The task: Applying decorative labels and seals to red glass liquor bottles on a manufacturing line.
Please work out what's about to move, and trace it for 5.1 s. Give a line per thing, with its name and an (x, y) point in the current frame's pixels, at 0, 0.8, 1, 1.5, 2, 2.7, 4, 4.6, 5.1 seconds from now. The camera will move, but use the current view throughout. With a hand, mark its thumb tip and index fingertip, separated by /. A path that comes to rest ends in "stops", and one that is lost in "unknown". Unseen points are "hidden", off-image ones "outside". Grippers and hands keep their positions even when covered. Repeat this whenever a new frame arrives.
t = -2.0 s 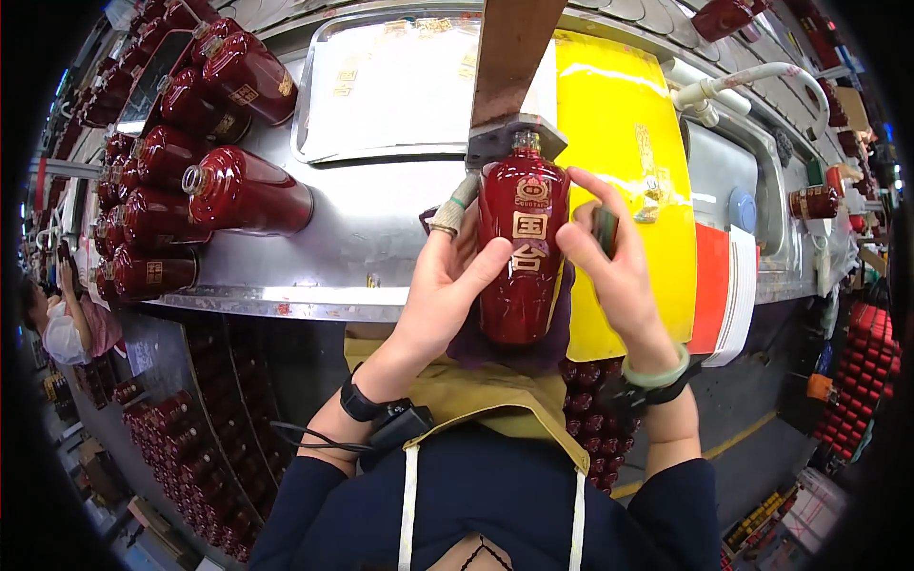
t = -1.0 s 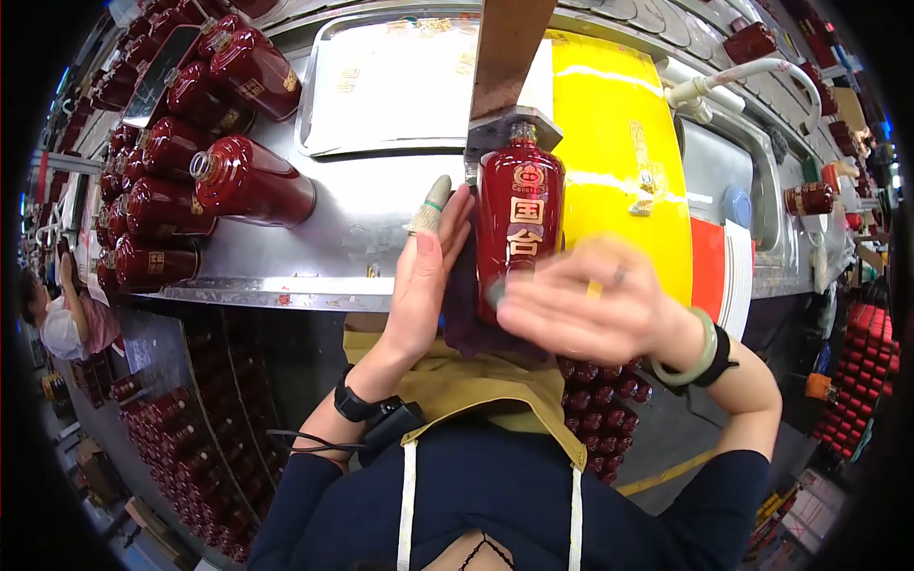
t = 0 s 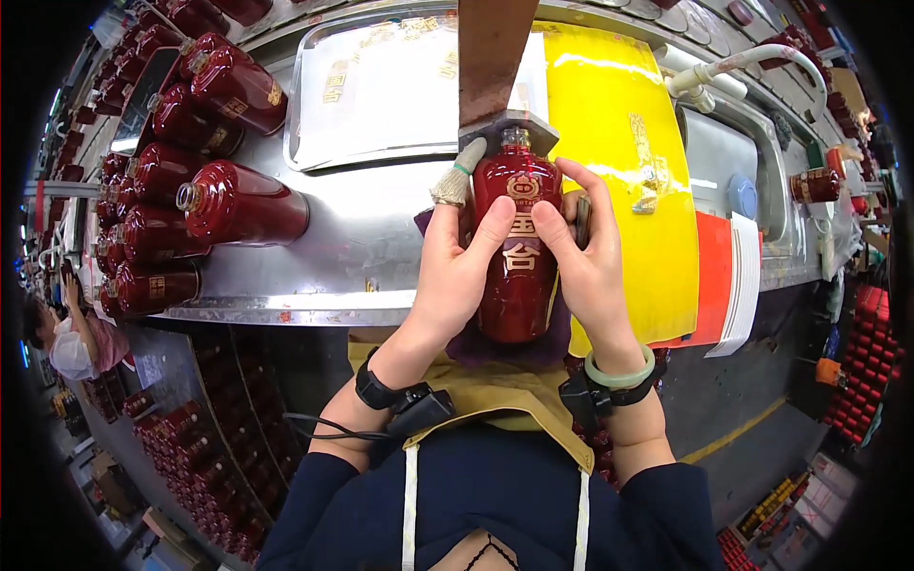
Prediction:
dark green squeegee card: (583, 221) (581, 239) (575, 263) (597, 234) (622, 198) (498, 139) (594, 227) (500, 232) hidden
left hand: (507, 200)/(482, 150) (509, 242)/(468, 165) (518, 253)/(471, 170) (506, 272)/(443, 187) (520, 265)/(535, 182) (432, 252)/(453, 160) (555, 303)/(527, 182) (418, 307)/(447, 212) (405, 321)/(440, 217)
right hand: (534, 209)/(557, 166) (526, 243)/(557, 182) (565, 222)/(580, 188) (539, 208)/(509, 184) (641, 184)/(646, 154) (536, 155)/(513, 118) (612, 212)/(613, 195) (526, 272)/(506, 255) (517, 366)/(497, 368)

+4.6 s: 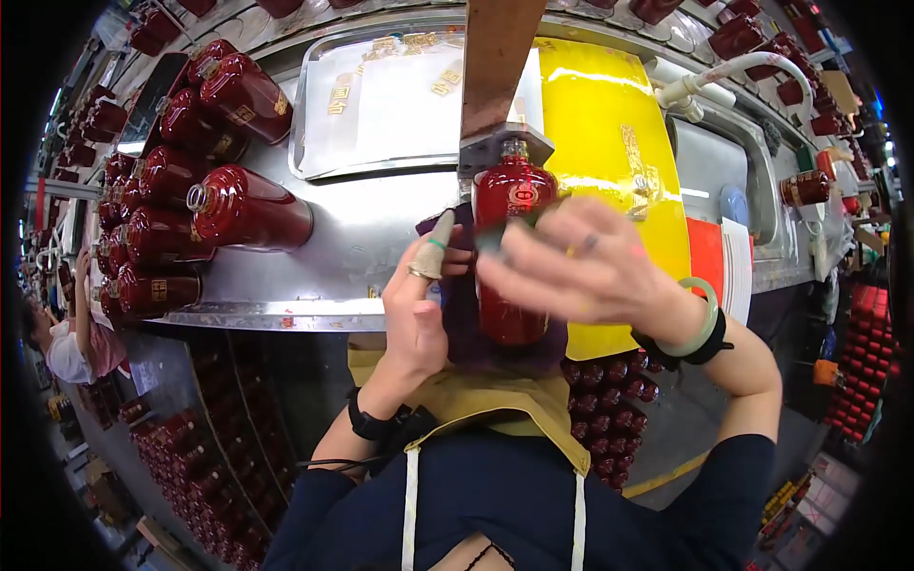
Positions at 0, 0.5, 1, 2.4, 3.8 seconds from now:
dark green squeegee card: (500, 236) hidden hidden (663, 299) (600, 279)
gold band decal with green and white seal: (637, 171) (637, 171) (637, 171) (600, 242) (518, 281)
left hand: (423, 306)/(448, 219) (410, 320)/(442, 224) (421, 324)/(447, 236) (563, 278)/(572, 216) (470, 282)/(461, 243)
right hand: (525, 273)/(506, 257) (516, 366)/(497, 368) (651, 158)/(673, 175) (635, 252)/(638, 225) (554, 282)/(564, 275)

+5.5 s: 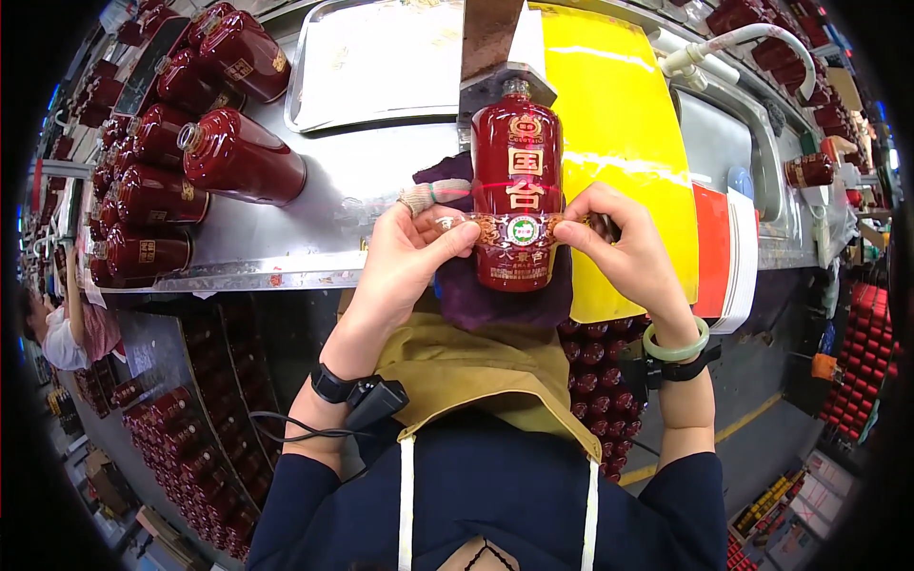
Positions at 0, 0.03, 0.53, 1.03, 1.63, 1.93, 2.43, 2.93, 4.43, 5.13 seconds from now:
dark green squeegee card: (607, 227) (607, 227) (604, 226) (593, 231) (608, 253) (603, 250) (595, 244) (587, 238) (595, 251) (623, 264)
left hand: (474, 226)/(464, 192) (474, 227)/(464, 192) (475, 228)/(462, 192) (475, 228)/(460, 188) (427, 217)/(405, 179) (501, 311)/(476, 213) (452, 253)/(457, 167) (519, 223)/(496, 175) (487, 215)/(467, 155) (520, 228)/(472, 155)
right hand: (558, 232)/(569, 228) (558, 232)/(569, 228) (555, 235)/(569, 232) (601, 210)/(600, 186) (547, 284)/(580, 205) (510, 275)/(567, 181) (511, 279)/(570, 177) (542, 227)/(553, 182) (551, 232)/(558, 223) (583, 239)/(589, 216)

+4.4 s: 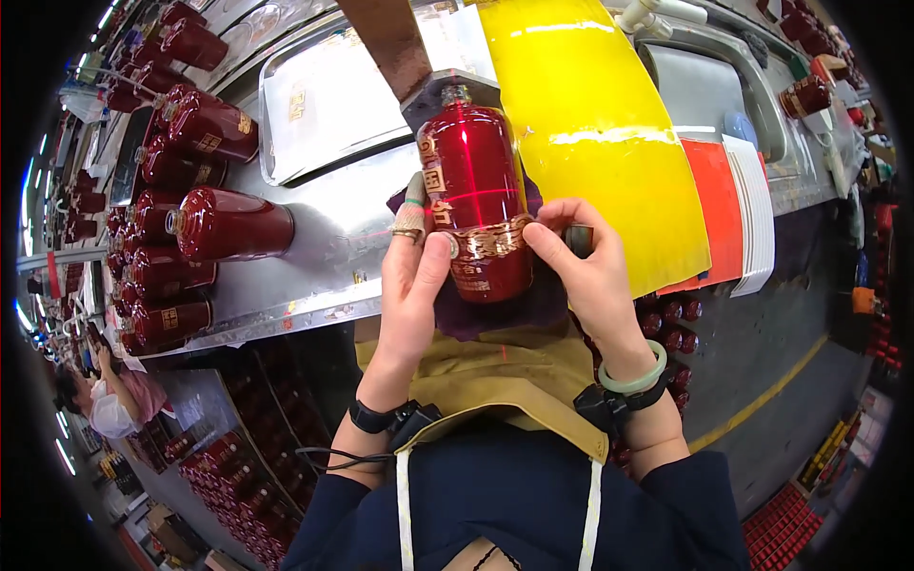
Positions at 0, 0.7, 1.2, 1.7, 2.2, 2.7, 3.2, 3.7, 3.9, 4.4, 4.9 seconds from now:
dark green squeegee card: (577, 240) (602, 251) (595, 237) (579, 233) (580, 218) (541, 241) (570, 204) (561, 212) (559, 215) (560, 216) (589, 225)
gold band decal with green and white seal: (478, 243) (484, 242) (482, 243) (475, 245) (481, 244) (475, 244) (499, 239) stops
left hand: (448, 232)/(426, 174) (486, 236)/(431, 172) (496, 238)/(426, 168) (492, 237)/(423, 170) (485, 236)/(421, 171) (499, 267)/(421, 175) (502, 289)/(428, 188) (469, 241)/(434, 182) (471, 237)/(451, 186) (467, 235)/(452, 188) (518, 304)/(452, 192)
right hand: (526, 231)/(534, 219) (554, 233)/(555, 207) (547, 226)/(551, 199) (533, 224)/(545, 183) (570, 210)/(574, 180) (544, 218)/(536, 201) (578, 179)/(564, 168) (508, 232)/(538, 196) (502, 231)/(536, 198) (504, 230)/(539, 199) (534, 236)/(558, 211)

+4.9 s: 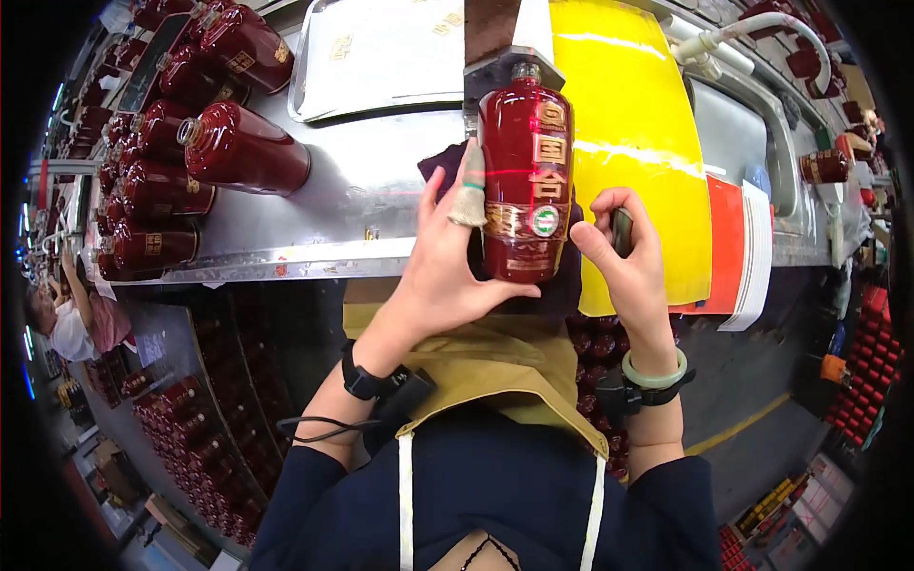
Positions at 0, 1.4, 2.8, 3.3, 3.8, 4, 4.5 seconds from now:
dark green squeegee card: (620, 231) (599, 226) stops
left hand: (533, 292)/(498, 167) (503, 230)/(474, 155) (485, 222)/(469, 155) (501, 225)/(458, 142) (500, 231)/(482, 161) (491, 218)/(467, 158) (493, 215)/(466, 161)
right hand: (567, 229)/(592, 210) (554, 239)/(568, 220) (547, 217)/(577, 199) (545, 217)/(576, 196) (544, 217)/(572, 197) (542, 217)/(573, 199) (532, 220)/(574, 197)

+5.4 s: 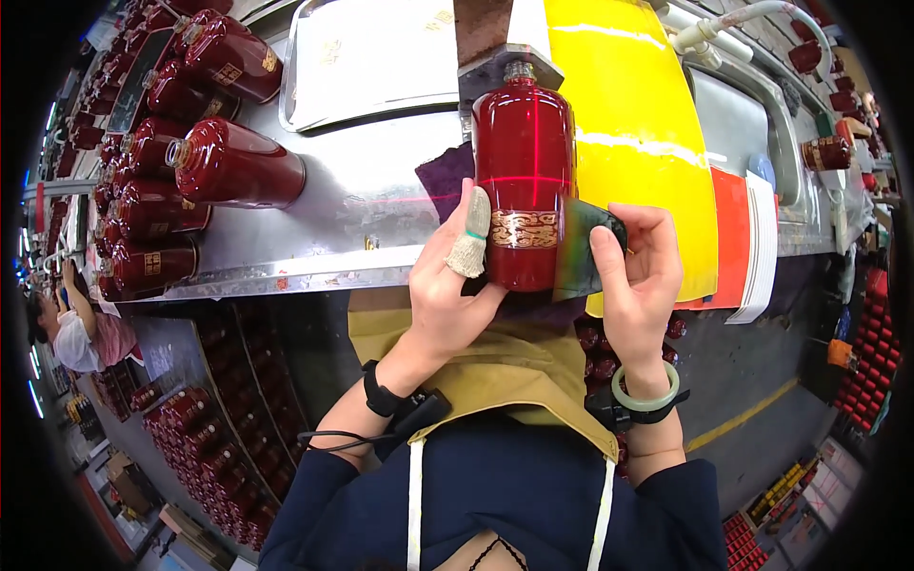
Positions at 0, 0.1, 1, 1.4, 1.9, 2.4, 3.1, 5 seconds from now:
red glass liquor bottle with gold characters: (524, 180) (524, 179) (523, 175) (518, 182) (512, 181) (511, 166) (516, 180) (523, 177)
dark green squeegee card: (586, 248) (577, 250) (500, 267) (539, 162) (519, 169) (566, 176) (623, 188) (513, 171)
left hand: (508, 268)/(488, 195) (507, 269)/(486, 197) (532, 267)/(468, 183) (542, 274)/(459, 184) (533, 280)/(445, 184) (521, 264)/(463, 188) (516, 271)/(487, 200) (511, 267)/(482, 192)
right hand: (596, 236)/(610, 209) (588, 237)/(603, 213) (538, 270)/(524, 235) (564, 200)/(559, 157) (540, 199)/(538, 166) (510, 291)/(489, 277) (619, 210)/(636, 186) (549, 206)/(530, 196)

